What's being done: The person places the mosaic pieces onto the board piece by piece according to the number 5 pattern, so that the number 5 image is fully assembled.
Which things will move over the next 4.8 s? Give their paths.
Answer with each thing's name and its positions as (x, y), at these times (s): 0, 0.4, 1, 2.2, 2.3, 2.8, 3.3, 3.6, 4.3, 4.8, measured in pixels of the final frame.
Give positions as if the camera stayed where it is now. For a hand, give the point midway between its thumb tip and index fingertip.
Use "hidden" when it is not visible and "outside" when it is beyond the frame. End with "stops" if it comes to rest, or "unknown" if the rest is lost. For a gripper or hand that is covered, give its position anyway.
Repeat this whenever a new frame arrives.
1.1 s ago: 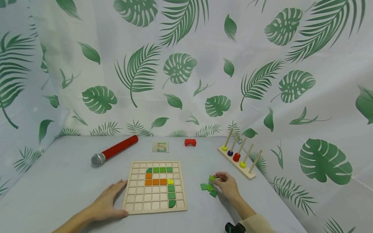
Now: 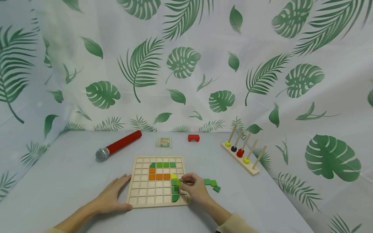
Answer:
light green square tile: (178, 183) (169, 189) (167, 198) stops
light green square tile: (213, 183) (213, 183) (213, 183) (213, 183) (213, 183) (213, 183) (214, 182) (214, 181) (193, 178) (174, 183)
right hand: (187, 181) (177, 187) (175, 196) (202, 178) (208, 177) (220, 179) (219, 181) (219, 179) (199, 177) (180, 182)

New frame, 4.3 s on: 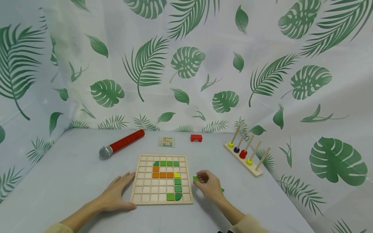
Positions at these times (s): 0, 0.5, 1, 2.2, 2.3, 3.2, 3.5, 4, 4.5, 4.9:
light green square tile: (196, 179) (177, 183) (164, 191) (162, 196) stops
dark green quarter-circle tile: (222, 190) (222, 190) (222, 190) (222, 190) (222, 190) (221, 189) (221, 188) (219, 189) (215, 183) (212, 181)
right hand: (202, 177) (182, 182) (169, 189) (171, 188) (179, 183) (221, 183) (222, 185) (223, 186) (220, 181) (214, 181)

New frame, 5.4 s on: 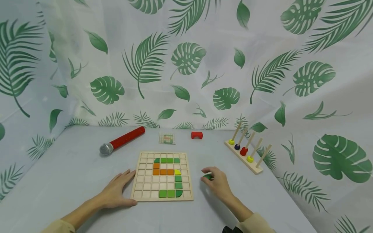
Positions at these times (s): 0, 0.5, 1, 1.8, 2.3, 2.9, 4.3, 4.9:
dark green quarter-circle tile: (208, 176) (207, 182) (205, 187) (205, 190) (191, 185) (155, 190) (155, 193) (155, 194)
right hand: (208, 175) (208, 175) (204, 188) (208, 190) (195, 183) (159, 188) (161, 190) (189, 173)

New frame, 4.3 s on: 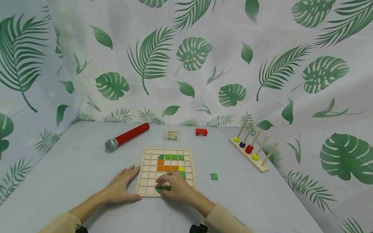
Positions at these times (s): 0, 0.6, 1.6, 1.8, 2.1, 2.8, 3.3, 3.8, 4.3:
green square tile: (214, 176) (214, 176) (214, 176) (214, 177) (214, 177) (205, 171) (176, 173) (160, 180) (160, 182)
right hand: (166, 187) (193, 170) (225, 170) (221, 172) (221, 174) (212, 168) (182, 169) (167, 177) (167, 178)

